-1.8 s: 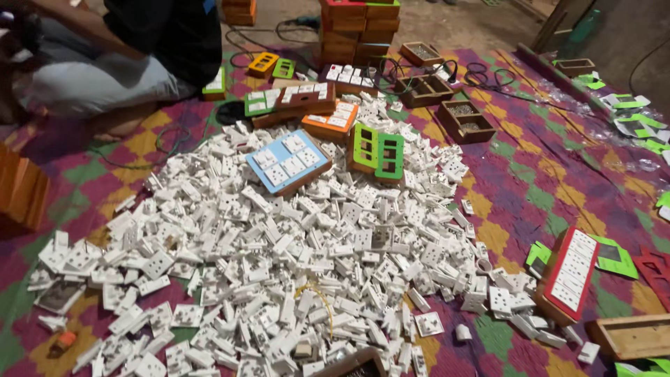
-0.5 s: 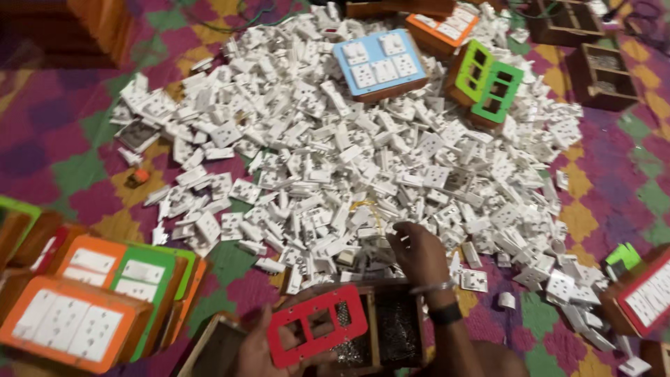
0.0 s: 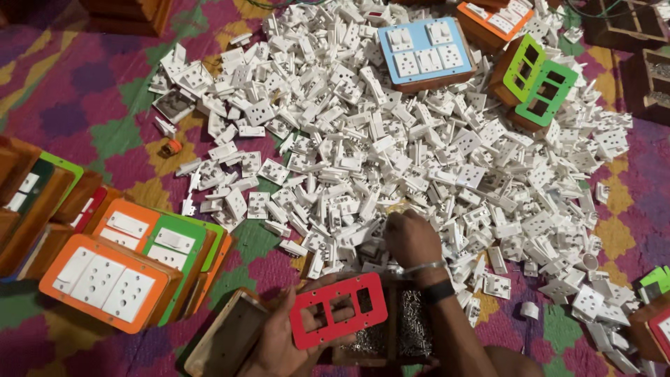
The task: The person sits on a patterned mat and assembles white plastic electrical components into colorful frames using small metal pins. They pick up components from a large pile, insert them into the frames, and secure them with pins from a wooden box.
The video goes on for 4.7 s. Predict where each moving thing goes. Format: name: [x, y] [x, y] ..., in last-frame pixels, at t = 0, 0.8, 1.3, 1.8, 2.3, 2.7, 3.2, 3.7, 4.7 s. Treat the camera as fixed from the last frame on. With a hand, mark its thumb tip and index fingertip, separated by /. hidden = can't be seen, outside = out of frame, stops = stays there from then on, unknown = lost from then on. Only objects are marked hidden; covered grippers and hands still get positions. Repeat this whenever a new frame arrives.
red three-slot faceplate: [338, 310] [339, 308] [370, 297] [340, 300] [346, 284] [344, 288] [346, 291] [348, 289] [336, 282]
white five-pin socket: hidden hidden [352, 83] [372, 266] [323, 297] [322, 301] [324, 304] [326, 303] [315, 293]
left hand: [287, 288]/[334, 281] [292, 279]/[329, 269] [286, 266]/[324, 258] [304, 278]/[347, 269] [327, 289]/[337, 261] [305, 277]/[335, 260] [309, 278]/[337, 263] [313, 282]/[339, 265] [300, 272]/[330, 257]
right hand: [387, 224]/[387, 222] [339, 155]/[354, 105] [334, 94]/[336, 74] [376, 265]/[380, 235] [353, 307]/[362, 295] [407, 312]/[403, 303] [352, 328]/[348, 319] [337, 324]/[336, 318] [397, 293]/[400, 285]

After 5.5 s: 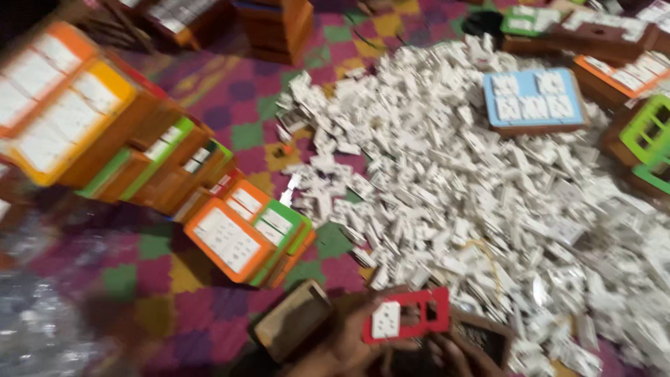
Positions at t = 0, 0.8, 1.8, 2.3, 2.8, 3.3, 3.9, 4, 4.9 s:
red three-slot faceplate: [406, 315] [414, 323] [430, 327] [430, 320] [412, 273] [412, 284] [418, 289] [415, 288] [406, 283]
white five-pin socket: [385, 320] [390, 333] [407, 328] [402, 322] [389, 284] [388, 296] [394, 302] [391, 301] [384, 297]
left hand: [377, 297]/[406, 289] [387, 321]/[412, 309] [395, 364]/[409, 327] [374, 338]/[394, 320] [370, 286]/[380, 271] [373, 299]/[383, 283] [382, 306]/[389, 287] [380, 304]/[388, 286] [368, 299]/[379, 288]
right hand: [447, 335]/[447, 325] [399, 337]/[400, 326] [466, 328]/[457, 313] [490, 332]/[464, 330] [384, 341]/[387, 329] [408, 345]/[408, 338] [406, 324]/[403, 319] [402, 322]/[401, 317] [380, 338]/[410, 314]

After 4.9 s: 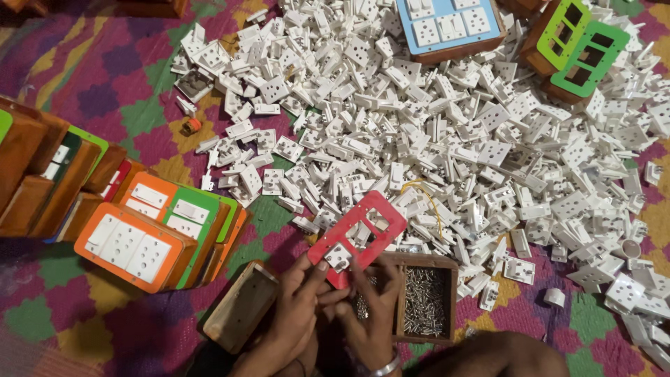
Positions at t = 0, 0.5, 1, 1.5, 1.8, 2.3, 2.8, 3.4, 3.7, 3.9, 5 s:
red three-slot faceplate: [357, 239] [357, 238] [360, 241] [366, 245] [367, 246] [370, 249] [388, 267] [391, 267] [391, 267] [394, 268] [351, 284]
white five-pin socket: [338, 258] [339, 256] [342, 258] [347, 261] [349, 263] [353, 264] [367, 283] [370, 284] [372, 282] [372, 284] [332, 300]
left hand: [322, 263]/[333, 250] [323, 261]/[334, 249] [331, 263]/[341, 249] [336, 268]/[346, 252] [339, 269]/[346, 251] [342, 271]/[349, 257] [357, 288]/[365, 265] [358, 291]/[366, 269] [359, 290]/[366, 269] [358, 292]/[369, 271] [339, 290]/[340, 250]
right hand: [339, 299]/[364, 269] [348, 308]/[358, 288] [364, 315]/[357, 297] [370, 310]/[365, 299] [371, 310]/[366, 301] [371, 310]/[365, 301] [383, 284]/[382, 277] [386, 281]/[389, 277] [378, 283]/[393, 273] [395, 280]/[399, 276] [413, 179]/[423, 143]

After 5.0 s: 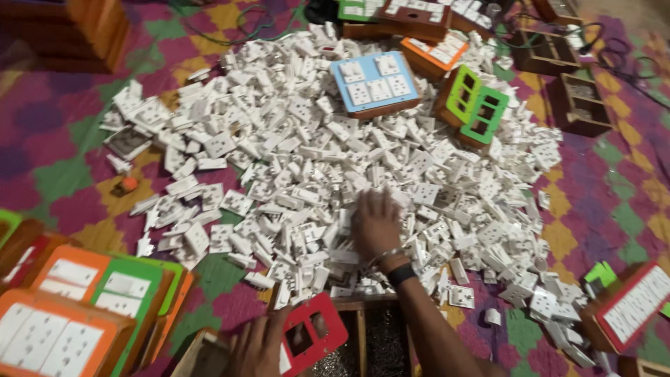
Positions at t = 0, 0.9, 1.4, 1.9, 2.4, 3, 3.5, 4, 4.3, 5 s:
red three-slot faceplate: [301, 337] [311, 324] [308, 332] [305, 330] [309, 329] [308, 333] [308, 332] [288, 317] [287, 322] [315, 333]
white five-pin socket: hidden [319, 336] [308, 332] [305, 330] [310, 330] [308, 334] [307, 332] [285, 319] [284, 323] [317, 335]
left hand: [289, 345]/[288, 301] [308, 360]/[285, 296] [312, 356]/[289, 299] [305, 356]/[288, 296] [299, 363]/[293, 296] [286, 359]/[295, 302] [291, 351]/[292, 300] [262, 297]/[271, 283] [270, 315]/[267, 289] [298, 368]/[297, 301]
right hand: [353, 221]/[358, 188] [335, 344]/[340, 337] [363, 346]/[371, 343] [389, 346]/[389, 336] [328, 358]/[322, 347] [316, 357]/[320, 352] [313, 352]/[318, 347] [352, 320]/[355, 314] [363, 331]/[362, 320] [332, 331]/[328, 322]

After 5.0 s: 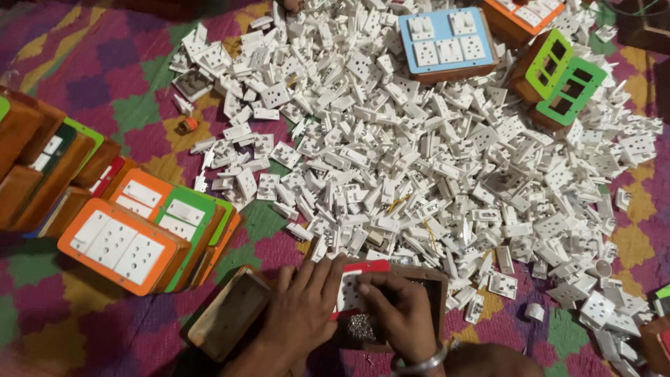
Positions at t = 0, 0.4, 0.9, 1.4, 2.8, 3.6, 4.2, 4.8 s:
red three-slot faceplate: [350, 289] [352, 295] [361, 293] [327, 273] [328, 274] [325, 276] [315, 270] [315, 271]
white five-pin socket: hidden hidden [340, 302] [306, 297] [310, 298] [307, 299] [299, 295] [300, 295]
white five-pin socket: [351, 291] [354, 298] [363, 293] [327, 273] [329, 272] [326, 273] [316, 267] [317, 268]
left hand: [329, 317]/[337, 257] [333, 313]/[344, 265] [357, 337]/[366, 299] [294, 278]/[320, 262] [287, 274]/[319, 267] [284, 273]/[319, 269] [276, 269]/[311, 260] [279, 270]/[314, 261]
right hand: [366, 291]/[362, 282] [357, 286]/[379, 273] [393, 276]/[393, 256] [358, 310]/[357, 302] [345, 287]/[348, 281] [339, 289]/[344, 278] [330, 312]/[335, 283] [328, 310]/[333, 286]

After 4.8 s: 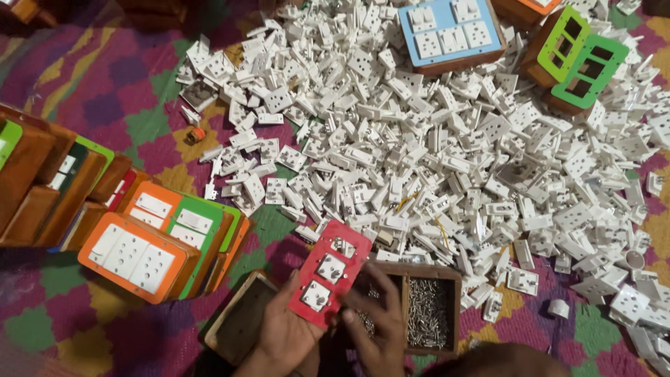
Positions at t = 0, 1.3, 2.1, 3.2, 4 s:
red three-slot faceplate: [330, 272] [338, 276] [348, 276] [364, 285] [363, 287]
white five-pin socket: [315, 296] [323, 299] [331, 302] [350, 315] [346, 318]
white five-pin socket: [331, 269] [339, 272] [350, 275] [364, 295] [361, 296]
left hand: [293, 273]/[328, 262] [301, 275]/[336, 268] [314, 280]/[335, 267] [343, 299]/[354, 283] [340, 299]/[353, 285]
right hand: [344, 311]/[348, 287] [362, 310]/[377, 275] [375, 321]/[373, 318] [377, 294]/[375, 289] [374, 295]/[374, 289]

